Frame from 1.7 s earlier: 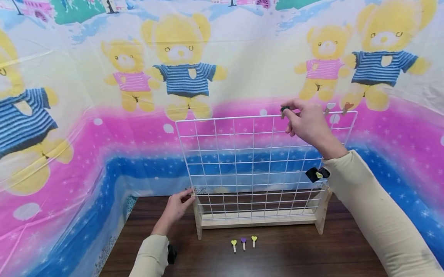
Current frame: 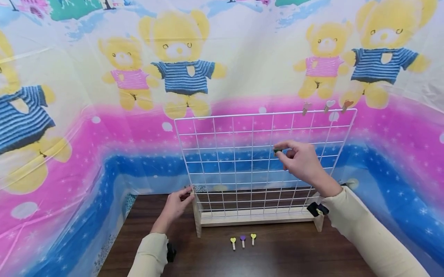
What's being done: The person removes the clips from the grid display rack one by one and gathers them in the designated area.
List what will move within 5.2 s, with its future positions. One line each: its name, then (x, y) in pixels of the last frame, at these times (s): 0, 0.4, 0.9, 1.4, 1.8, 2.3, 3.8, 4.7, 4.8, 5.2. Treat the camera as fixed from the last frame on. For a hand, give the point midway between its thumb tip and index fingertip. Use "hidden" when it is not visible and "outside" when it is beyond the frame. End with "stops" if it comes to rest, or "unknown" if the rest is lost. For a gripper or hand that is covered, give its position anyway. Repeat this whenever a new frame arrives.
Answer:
dark green heart clip: (276, 152) (270, 174) (266, 199) (264, 217) (264, 227) (263, 233) stops
right hand: (267, 151) (261, 173) (257, 195) (256, 211) (256, 219) (256, 227) (255, 227) (264, 207) (266, 203) (274, 186)

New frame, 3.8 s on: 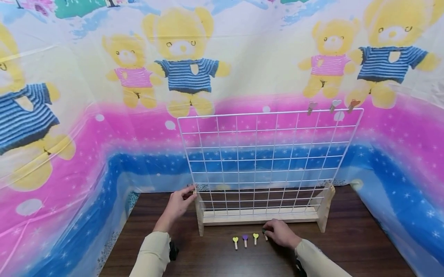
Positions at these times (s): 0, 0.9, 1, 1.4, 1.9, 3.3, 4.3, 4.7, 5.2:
pink heart clip: (312, 107) (312, 107) (312, 107) (312, 107) (312, 107) (311, 107) (311, 107) (309, 116) (301, 140)
right hand: (258, 226) (267, 207) (269, 203) (277, 186) (289, 162) (301, 105) (301, 107) (300, 116) (293, 139)

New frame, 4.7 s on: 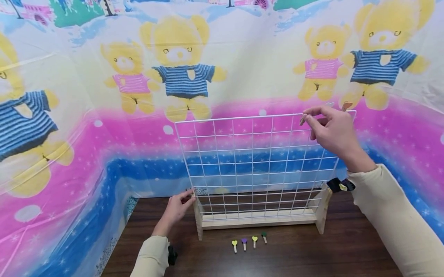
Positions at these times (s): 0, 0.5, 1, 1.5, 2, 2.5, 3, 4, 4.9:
pink heart clip: (304, 119) (297, 142) (291, 161) (286, 183) (280, 209) (275, 225) (273, 232) stops
right hand: (294, 118) (288, 141) (282, 161) (277, 180) (270, 205) (266, 219) (265, 225) (264, 228) (276, 218)

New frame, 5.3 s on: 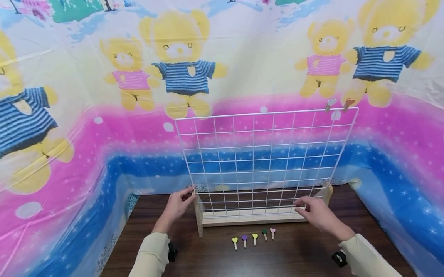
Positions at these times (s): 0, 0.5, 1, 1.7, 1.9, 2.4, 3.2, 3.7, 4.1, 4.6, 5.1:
white heart clip: (330, 104) (330, 104) (330, 104) (330, 104) (330, 105) (328, 106) (327, 113) (314, 150) (304, 177) (296, 204) (292, 218)
right hand: (287, 204) (306, 172) (319, 136) (321, 101) (318, 103) (316, 104) (316, 113) (304, 147) (293, 173) (286, 198) (281, 210)

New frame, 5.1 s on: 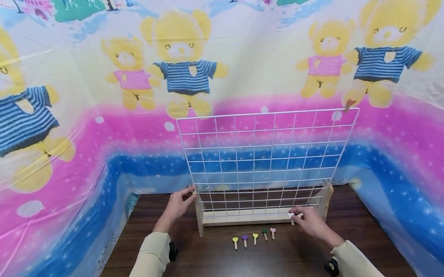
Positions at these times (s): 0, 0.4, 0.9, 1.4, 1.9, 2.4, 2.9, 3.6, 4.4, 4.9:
white heart clip: (292, 218) (286, 221) (283, 227) stops
right hand: (282, 210) (278, 215) (275, 221) (275, 224) (276, 223) (275, 224) (278, 218) (292, 196) (317, 152) (336, 120)

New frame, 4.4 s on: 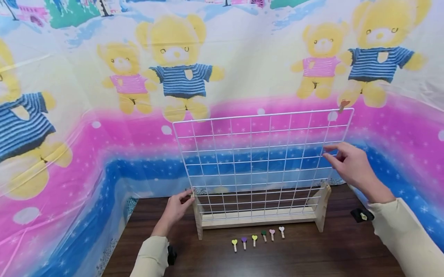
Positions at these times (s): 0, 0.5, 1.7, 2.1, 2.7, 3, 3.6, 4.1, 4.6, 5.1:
orange heart clip: (344, 105) (344, 105) (343, 104) (342, 105) (344, 106) (341, 121) (325, 159) (309, 196) (299, 220) (294, 230)
right hand: (313, 152) (331, 120) (331, 105) (330, 106) (332, 106) (329, 120) (313, 159) (298, 191) (290, 213) (285, 223)

